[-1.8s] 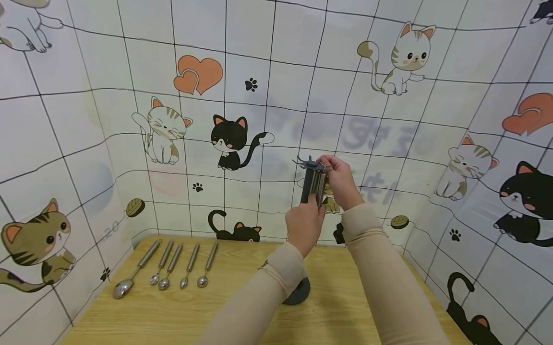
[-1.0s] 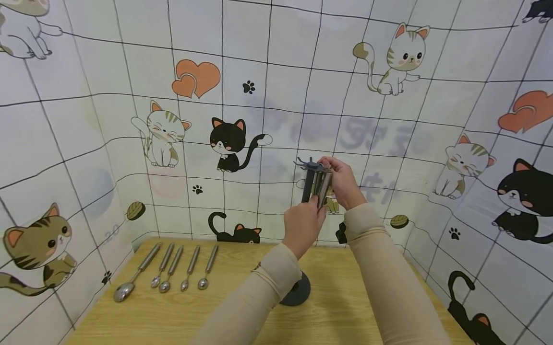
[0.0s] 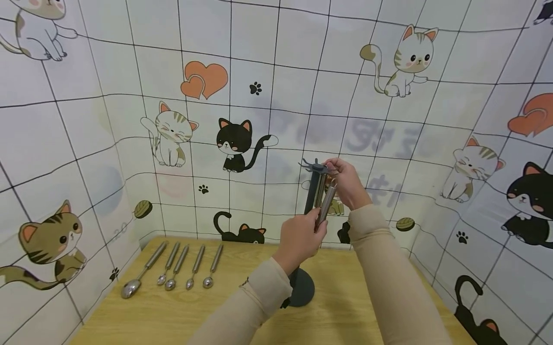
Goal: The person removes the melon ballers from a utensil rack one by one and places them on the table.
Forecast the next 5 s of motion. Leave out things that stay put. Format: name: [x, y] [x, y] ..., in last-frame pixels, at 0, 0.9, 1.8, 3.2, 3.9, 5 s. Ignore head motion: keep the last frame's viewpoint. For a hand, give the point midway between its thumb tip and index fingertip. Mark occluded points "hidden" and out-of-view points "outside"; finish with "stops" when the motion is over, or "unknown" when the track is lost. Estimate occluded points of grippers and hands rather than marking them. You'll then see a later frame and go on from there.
steel melon baller: [324, 213] [294, 217] [254, 223] [230, 241] [230, 252] [232, 258]
left hand: [328, 221] [298, 221] [262, 225] [238, 236] [236, 244] [239, 251]

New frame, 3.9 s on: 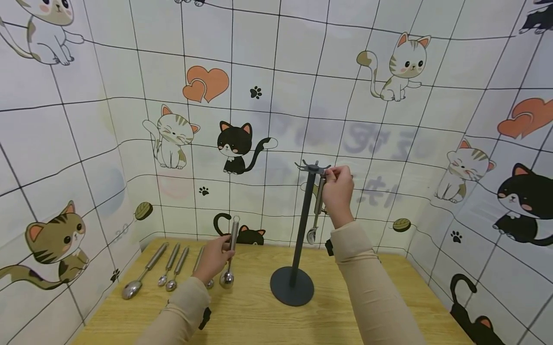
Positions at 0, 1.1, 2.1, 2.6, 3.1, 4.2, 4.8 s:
steel melon baller: [232, 251] [233, 257] [233, 267] [231, 270] stops
left hand: [236, 245] [239, 251] [236, 264] [233, 268] [232, 268] [300, 226] [323, 215]

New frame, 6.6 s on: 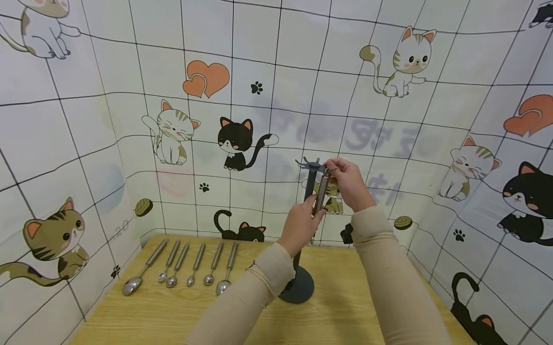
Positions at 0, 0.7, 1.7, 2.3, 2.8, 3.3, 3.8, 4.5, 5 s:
steel melon baller: [319, 206] [322, 207] [326, 207] [323, 214] [322, 216] [311, 217] [302, 220] [291, 223] [281, 225]
left hand: [327, 204] [333, 204] [337, 205] [333, 208] [331, 211] [321, 214] [312, 216] [300, 217] [290, 220]

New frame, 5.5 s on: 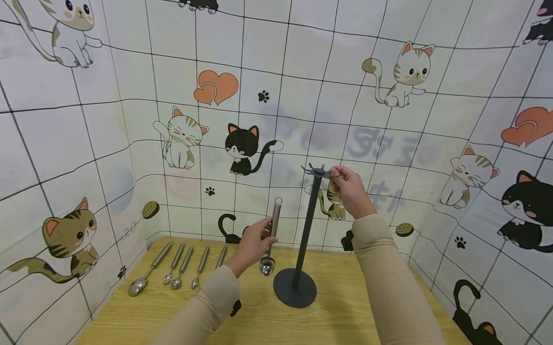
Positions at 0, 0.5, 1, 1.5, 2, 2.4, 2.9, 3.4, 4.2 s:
steel melon baller: [273, 236] [264, 243] [258, 249] [258, 255] [257, 260] [256, 264] [253, 269] stops
left hand: [282, 230] [272, 235] [265, 237] [264, 243] [263, 250] [262, 253] [258, 258] stops

